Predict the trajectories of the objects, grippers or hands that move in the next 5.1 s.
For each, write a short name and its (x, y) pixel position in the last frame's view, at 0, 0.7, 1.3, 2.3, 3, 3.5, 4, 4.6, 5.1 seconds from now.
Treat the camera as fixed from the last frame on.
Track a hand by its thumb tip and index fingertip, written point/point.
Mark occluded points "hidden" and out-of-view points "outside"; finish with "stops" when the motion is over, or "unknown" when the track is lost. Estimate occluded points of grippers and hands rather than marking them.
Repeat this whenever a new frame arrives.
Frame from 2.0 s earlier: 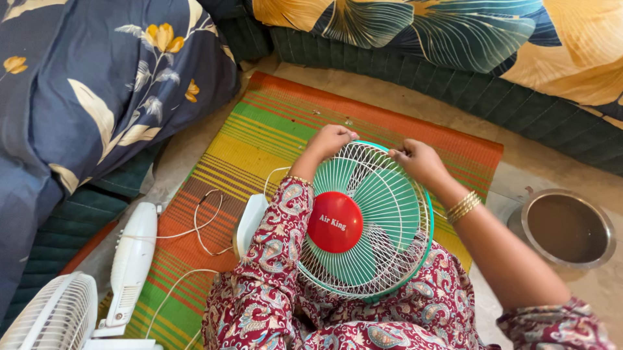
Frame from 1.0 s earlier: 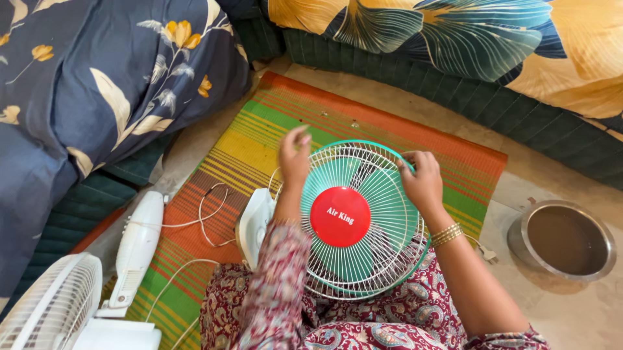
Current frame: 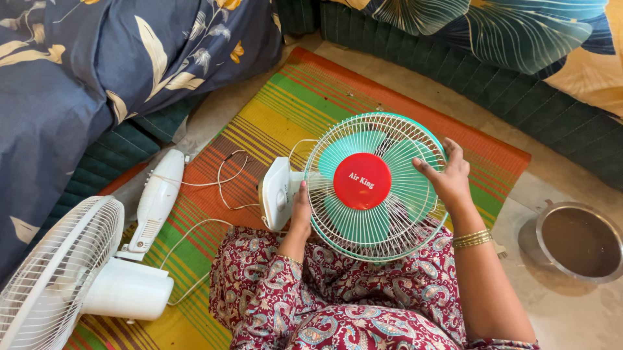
small Air King table fan with teal blades: (361, 182) (363, 185) (360, 187) (366, 189) (364, 187) (366, 184) (365, 177) (367, 167) (365, 164)
left hand: (303, 182)/(301, 186) (301, 186)/(304, 190) (299, 190)/(321, 197) (305, 203)/(308, 195) (296, 198)/(312, 195) (303, 216)/(303, 214) (339, 244)/(329, 229) (336, 243)/(325, 225) (337, 239)/(326, 224)
right hand: (414, 162)/(448, 141) (415, 169)/(439, 143) (415, 173)/(437, 146) (414, 166)/(444, 145) (411, 161)/(438, 141) (416, 157)/(435, 136) (450, 149)/(453, 140) (427, 237)/(443, 215) (424, 234)/(434, 220)

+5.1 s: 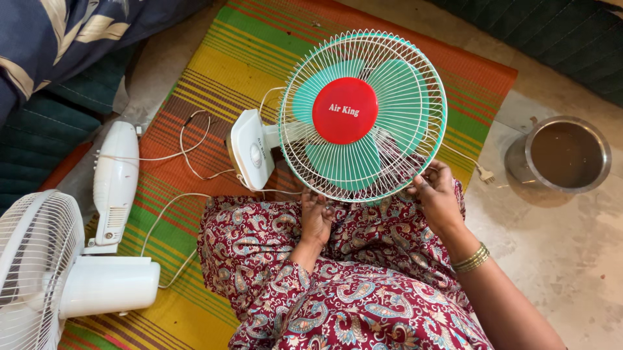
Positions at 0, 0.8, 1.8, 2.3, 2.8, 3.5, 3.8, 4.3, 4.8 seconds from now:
small Air King table fan with teal blades: (345, 112) (345, 112) (347, 121) (354, 119) (356, 127) (353, 124) (351, 128) (347, 132) (345, 135)
left hand: (327, 198)/(313, 184) (323, 196)/(314, 190) (327, 197)/(315, 190) (329, 200)/(318, 191) (323, 200)/(317, 194) stops
right hand: (417, 178)/(425, 162) (409, 183)/(415, 176) (407, 191)/(419, 183) (359, 142)/(376, 95) (334, 162)/(352, 115) (376, 55)/(402, 31) (370, 68)/(401, 44) (379, 74)/(388, 35) (394, 83)/(387, 49)

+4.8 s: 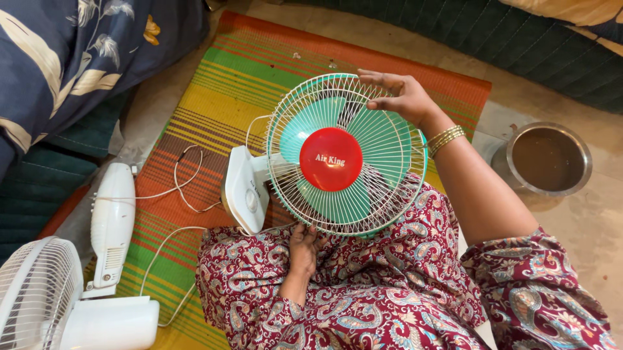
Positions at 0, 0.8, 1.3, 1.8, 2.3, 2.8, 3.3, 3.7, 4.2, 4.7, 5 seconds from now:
small Air King table fan with teal blades: (331, 159) (328, 158) (328, 159) (328, 162) (326, 165) (330, 137) (327, 135) (331, 140) (330, 143) (327, 135) (326, 127)
left hand: (314, 230)/(311, 219) (314, 137)/(297, 110) (375, 129)/(358, 87) (372, 134)/(357, 91) (370, 134)/(355, 94) (358, 105)/(340, 80) (346, 209)/(348, 205) (347, 187)/(355, 195) (348, 184)/(355, 194) (346, 188)/(354, 196) (346, 192)/(352, 199)
right hand: (369, 110)/(360, 79) (371, 100)/(366, 76) (413, 117)/(407, 116) (412, 141)/(414, 138) (416, 142)/(413, 140) (413, 130)/(423, 109) (407, 109)/(411, 94) (379, 190)/(385, 191) (375, 195)/(377, 197) (372, 186)/(370, 185) (374, 188)/(374, 192)

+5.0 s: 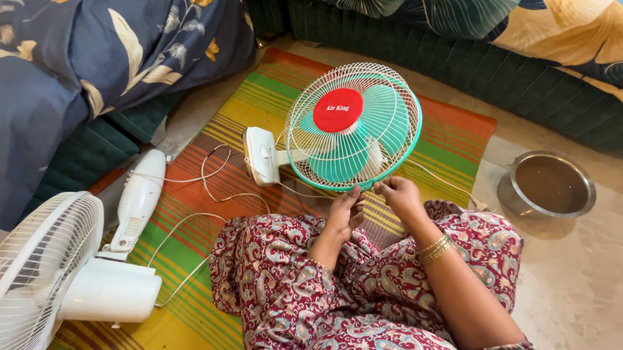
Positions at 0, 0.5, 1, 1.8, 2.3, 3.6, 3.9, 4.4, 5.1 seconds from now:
small Air King table fan with teal blades: (340, 127) (342, 125) (340, 126) (342, 125) (345, 129) (342, 119) (344, 114) (342, 103) (328, 126)
left hand: (352, 187)/(357, 196) (362, 195)/(365, 197) (358, 192)/(364, 195) (361, 192)/(364, 198) (367, 194)/(371, 197) (342, 180)/(401, 157) (343, 179)/(392, 162) (362, 160)/(388, 140) (389, 85)/(382, 80)
right hand: (377, 185)/(377, 190) (379, 184)/(381, 190) (379, 186)/(379, 188) (378, 189)/(380, 195) (382, 195)/(380, 196) (378, 175)/(380, 182) (372, 185)/(382, 175) (367, 188)/(372, 177) (382, 114)/(386, 99)

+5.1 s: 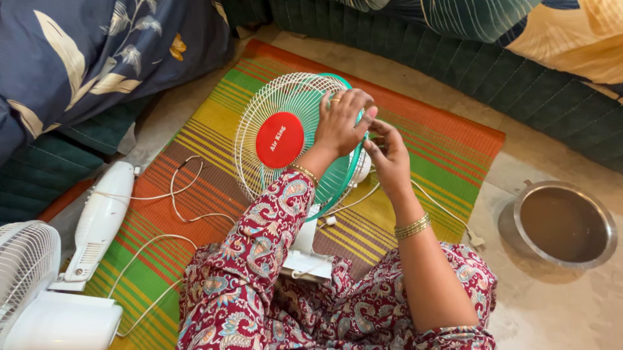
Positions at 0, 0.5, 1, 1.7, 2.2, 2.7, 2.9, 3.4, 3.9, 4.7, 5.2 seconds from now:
small Air King table fan with teal blades: (300, 156) (289, 157) (282, 156) (280, 151) (282, 153) (281, 158) (289, 155) (300, 153) (314, 151) (332, 150) (330, 143)
left hand: (373, 110)/(368, 100) (329, 80)/(325, 79) (315, 92)/(324, 93) (327, 151)/(327, 107) (329, 151)/(311, 91) (306, 135)/(286, 86) (247, 128)/(233, 117) (254, 164)/(272, 165) (263, 162)/(261, 165) (289, 175)/(251, 164) (244, 127)/(253, 116)
right hand: (364, 144)/(371, 124) (333, 160)/(336, 135) (324, 140)/(324, 113) (322, 141)/(325, 118) (329, 122)/(326, 119) (331, 127)/(333, 123) (335, 156)/(358, 125) (318, 173)/(351, 143) (362, 183)/(379, 148) (407, 149)/(408, 132) (414, 120)/(404, 110)

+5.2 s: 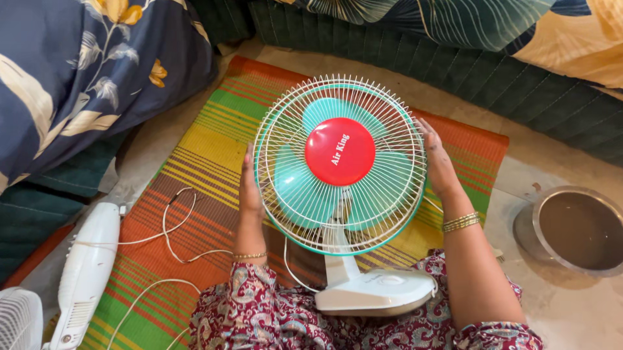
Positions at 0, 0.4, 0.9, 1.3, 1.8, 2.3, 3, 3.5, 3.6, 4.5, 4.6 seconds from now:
small Air King table fan with teal blades: (341, 165) (348, 175) (346, 180) (344, 177) (349, 183) (349, 183) (346, 184) (348, 181) (348, 184) (330, 177) (332, 179)
left hand: (246, 158)/(251, 142) (251, 172)/(256, 157) (249, 169)/(258, 167) (249, 164)/(262, 161) (253, 172)/(257, 173) (251, 175)/(255, 173) (246, 180)/(258, 179) (271, 189)/(254, 173) (277, 195)/(256, 176) (257, 181)/(241, 171) (257, 184)/(240, 174)
right hand: (430, 136)/(415, 123) (432, 138)/(419, 128) (425, 137)/(417, 131) (428, 137)/(419, 134) (433, 141)/(427, 143) (437, 136)/(428, 142) (438, 140)/(427, 144) (444, 140)/(434, 142) (440, 140)/(431, 145) (421, 140)/(412, 144) (422, 142)/(413, 145)

